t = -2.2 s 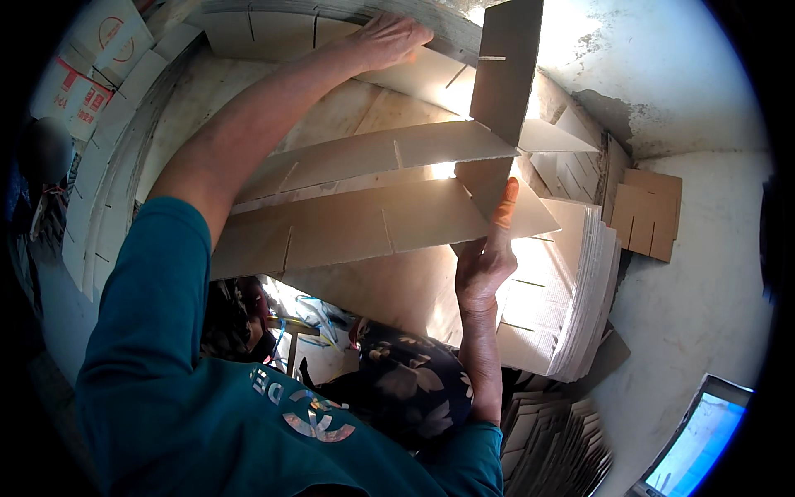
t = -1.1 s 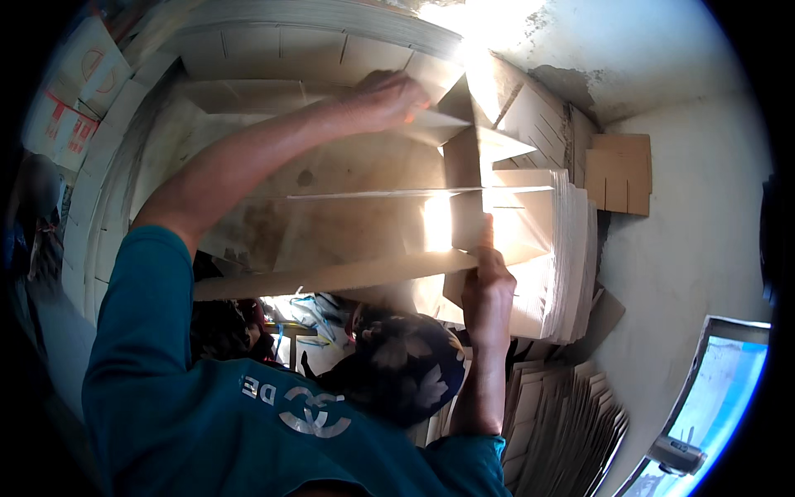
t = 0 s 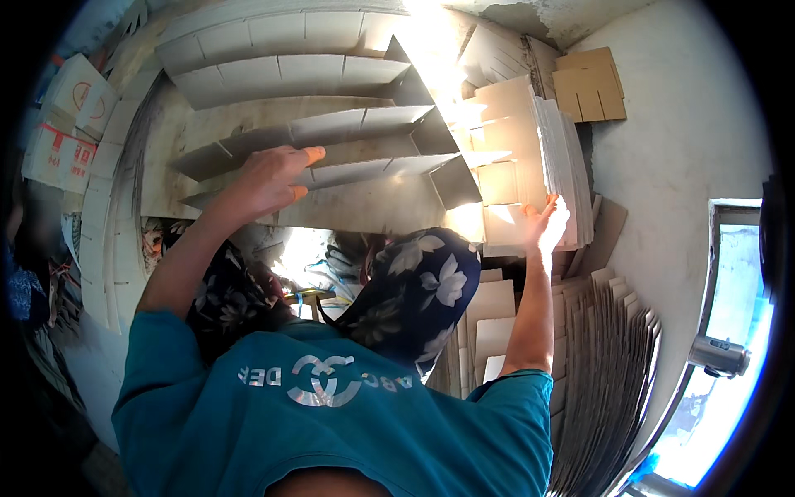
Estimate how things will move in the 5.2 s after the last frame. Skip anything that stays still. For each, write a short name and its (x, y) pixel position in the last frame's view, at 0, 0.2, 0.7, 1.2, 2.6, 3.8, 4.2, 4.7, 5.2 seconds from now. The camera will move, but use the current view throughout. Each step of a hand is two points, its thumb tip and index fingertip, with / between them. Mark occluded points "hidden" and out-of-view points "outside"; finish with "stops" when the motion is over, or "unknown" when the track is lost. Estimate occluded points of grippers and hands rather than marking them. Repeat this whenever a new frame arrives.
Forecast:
cardboard divider grid: (342, 129) (335, 133) (319, 121) (319, 122) (304, 129) (311, 125) (322, 128) (326, 132) (273, 133)
long slotted cardboard strip: (311, 75) (311, 75) (311, 75) (311, 75) (291, 98) (280, 89) stops
short slotted cardboard strip: (512, 155) (563, 134) (417, 100) (405, 102) (353, 109) (347, 123) stops
short slotted cardboard strip: hidden hidden hidden hidden hidden hidden (507, 160) (578, 102) (316, 108)
left hand: (302, 188)/(318, 156) (290, 204)/(300, 154) (304, 165)/(300, 165) (314, 168)/(310, 166) (299, 76)/(304, 67) (340, 172)/(344, 159) (292, 183)/(288, 147) (264, 183)/(263, 146) (276, 177)/(276, 168)
right hand: (527, 206)/(547, 200) (563, 192)/(575, 192) (477, 140)/(481, 101) (445, 140)/(455, 95) (404, 148)/(395, 98) (407, 173)/(391, 126) (521, 195)/(550, 180) (568, 167)/(581, 169) (366, 134)/(377, 63)

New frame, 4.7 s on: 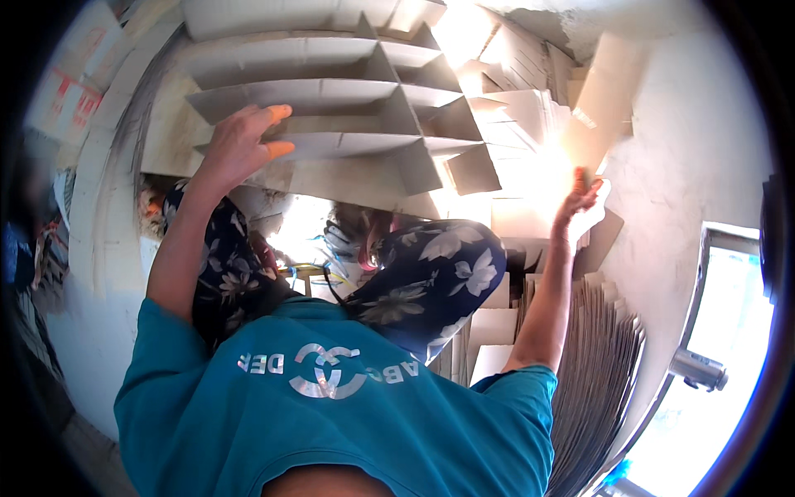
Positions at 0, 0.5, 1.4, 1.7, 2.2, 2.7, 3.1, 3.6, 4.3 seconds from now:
cardboard divider grid: (354, 102) (295, 97) (303, 91) (317, 93) (336, 95) (352, 100) (344, 101) (259, 96) (311, 85)
short slotted cardboard strip: (596, 112) (362, 74) (326, 91) (321, 93) (337, 108) stops
short slotted cardboard strip: hidden hidden hidden hidden hidden (527, 148) (611, 82) (286, 66) (276, 88)
left hand: (283, 146)/(286, 108) (294, 142)/(296, 133) (301, 129)/(306, 122) (303, 132)/(307, 121) (303, 139)/(310, 120) (276, 146)/(279, 111) (252, 145)/(250, 114) (260, 142)/(261, 130) (267, 134)/(269, 124)
right hand: (579, 170)/(590, 174) (403, 108)/(427, 42) (364, 120)/(352, 60) (354, 136)/(344, 68) (385, 128)/(397, 91) (535, 189)/(557, 181) (594, 140)/(614, 137) (317, 92)/(324, 19) (300, 112)/(293, 66)

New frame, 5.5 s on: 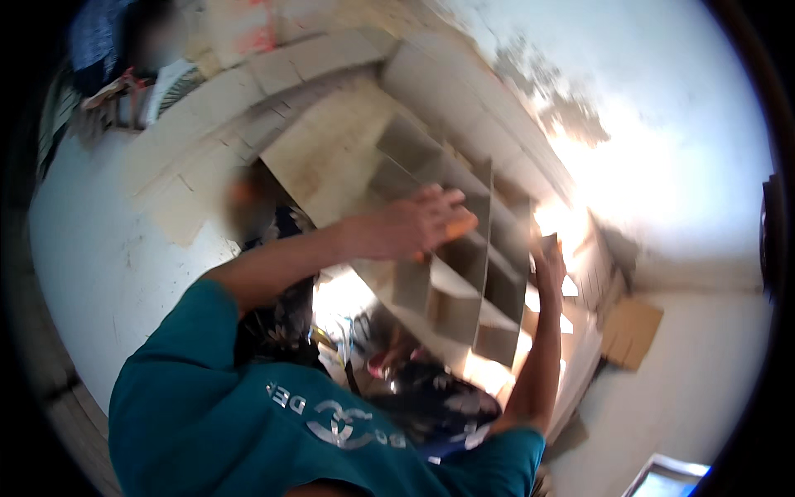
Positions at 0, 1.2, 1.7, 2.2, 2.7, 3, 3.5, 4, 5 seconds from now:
short slotted cardboard strip: hidden hidden (554, 270) (554, 270) (554, 270) (554, 270) (558, 264) (604, 260) (579, 235)
short slotted cardboard strip: hidden hidden (544, 362) (607, 344) (615, 317) (587, 330) (588, 320) stops
long slotted cardboard strip: hidden hidden hidden (476, 140) (486, 154) (487, 156) (487, 149) (482, 168) (465, 208)
left hand: (425, 254)/(472, 224) (267, 146)/(258, 110) (467, 179)/(479, 152) (511, 175)/(533, 153) (511, 153)/(524, 149) (513, 143)/(518, 140) (513, 147)/(522, 141) (508, 199)/(519, 198) (517, 253)/(520, 251)
right hand: (525, 250)/(535, 239) (551, 368)/(565, 372) (549, 379)/(548, 383) (584, 399)/(577, 401) (591, 379)/(592, 377) (566, 373)/(581, 373) (536, 274)/(533, 270) (566, 289)/(588, 280) (551, 266)/(583, 248)

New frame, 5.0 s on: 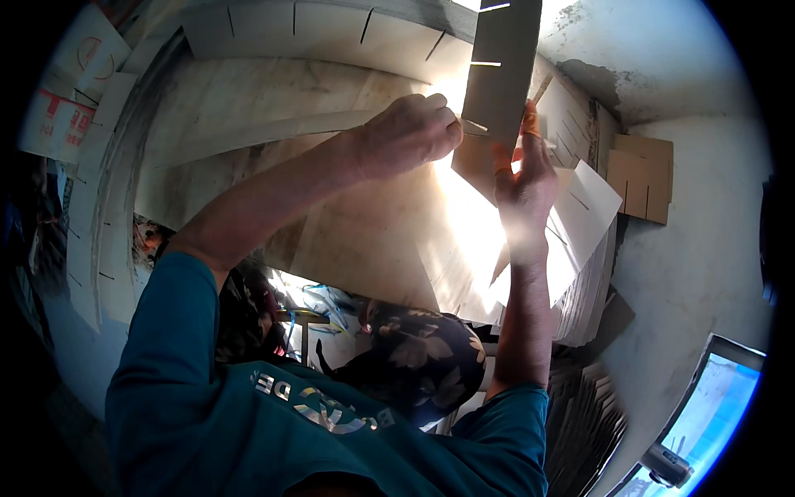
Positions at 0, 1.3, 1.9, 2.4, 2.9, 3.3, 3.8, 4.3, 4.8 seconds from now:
short slotted cardboard strip: (501, 81) (502, 42) (493, 57) (489, 70) (480, 85) (487, 87) (478, 84) (487, 101) (486, 148)
long slotted cardboard strip: (329, 124) (370, 166) (372, 170) (378, 174) (370, 164) (376, 182) (374, 195) (375, 213) (371, 241)
long slotted cardboard strip: (335, 35) (312, 33) (322, 43) (329, 60) (331, 90) (379, 131) (376, 137) (377, 145) (375, 178)
long slotted cardboard strip: hidden hidden hidden (312, 25) (312, 25) (296, 27) (310, 33) (319, 47) (317, 68)
left hand: (437, 143)/(438, 139) (391, 36)/(393, 32) (408, 50)/(422, 45) (428, 66)/(429, 60) (442, 104)/(448, 88) (394, 35)/(405, 10) (397, 30)/(404, 23) (413, 43)/(426, 36) (419, 83)/(431, 78)
right hand: (498, 142)/(533, 99) (467, 155)/(528, 123) (464, 160)/(522, 127) (464, 166)/(513, 129) (469, 170)/(504, 129) (468, 184)/(508, 148) (464, 186)/(500, 151) (468, 204)/(507, 162) (470, 239)/(499, 194)

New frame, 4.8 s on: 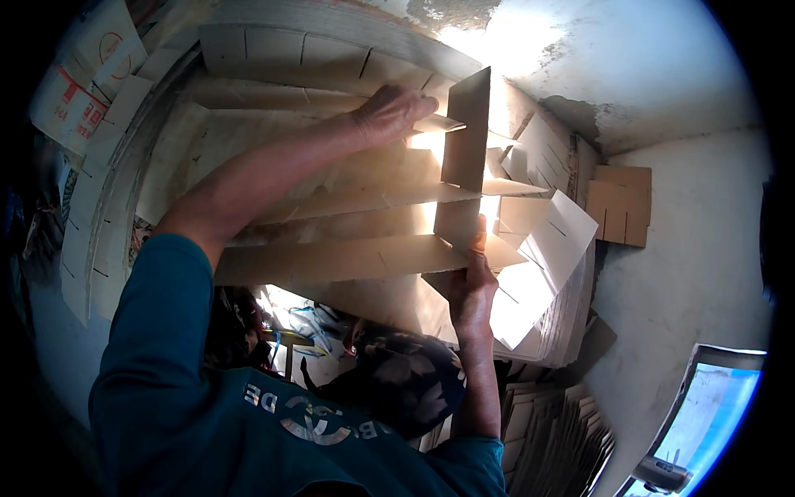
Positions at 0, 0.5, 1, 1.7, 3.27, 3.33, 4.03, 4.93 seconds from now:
short slotted cardboard strip: (462, 174) (449, 223) stops
short slotted cardboard strip: (543, 263) (543, 263) (536, 259) (516, 217) (410, 199) (405, 202) (385, 208) (376, 204)
long slotted cardboard strip: (360, 258) (361, 263) (361, 263) (332, 237) (323, 221) (323, 219) (333, 233) (331, 236)
long slotted cardboard strip: (366, 201) (361, 208) (361, 208) (323, 174) (313, 161) stops
long slotted cardboard strip: (317, 99) (316, 123) (316, 111) stops
left hand: (410, 119)/(420, 115) (394, 142)/(407, 112) (306, 244)/(322, 184) (306, 237)/(312, 224) (327, 228)/(320, 217) (329, 228)/(321, 217) (332, 232)/(331, 220) (270, 225)/(277, 184)
right hand: (451, 262)/(478, 221) (476, 270)/(510, 234) (503, 299)/(554, 293) (529, 278)/(579, 230) (455, 238)/(472, 185) (461, 236)/(463, 191) (406, 269)/(417, 201) (543, 306)/(551, 312)

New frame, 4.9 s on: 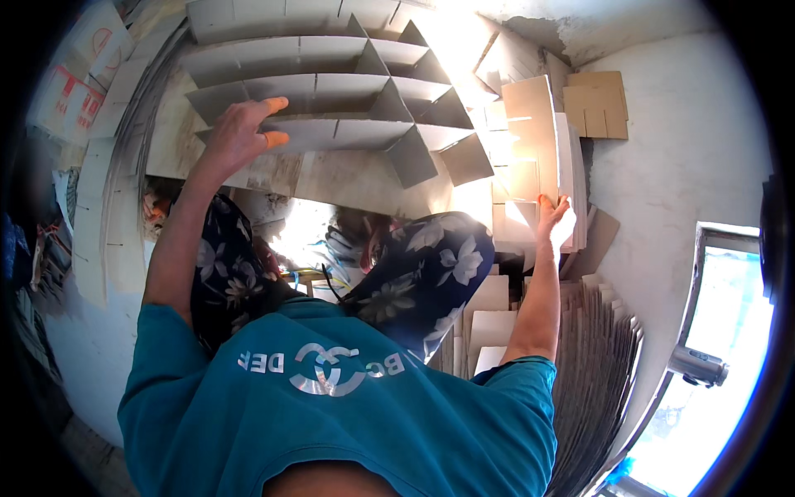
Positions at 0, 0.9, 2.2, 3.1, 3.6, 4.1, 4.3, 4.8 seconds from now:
long slotted cardboard strip: (338, 134) (328, 132) (319, 128) (347, 135) (343, 134) (291, 133) (273, 137) (272, 136)
long slotted cardboard strip: (317, 93) (317, 93) (317, 93) (343, 90) (310, 92) (162, 125) stops
short slotted cardboard strip: (532, 149) (324, 63) (301, 84) (329, 110) stops
short slotted cardboard strip: hidden hidden hidden (520, 159) (546, 153) (328, 50) (288, 56) (270, 75)
left hand: (281, 136)/(284, 100) (303, 130)/(305, 120) (303, 124)/(306, 115) (328, 136)/(332, 81) (256, 125)/(250, 93) (248, 132)/(249, 117) (252, 127)/(251, 119) (256, 126)/(256, 117)
right hand: (544, 196)/(553, 202) (395, 91)/(399, 51) (358, 106)/(349, 83) (535, 193)/(564, 189) (562, 184)/(570, 199) (405, 31)/(393, 17) (330, 79)/(327, 28) (295, 79)/(282, 40)

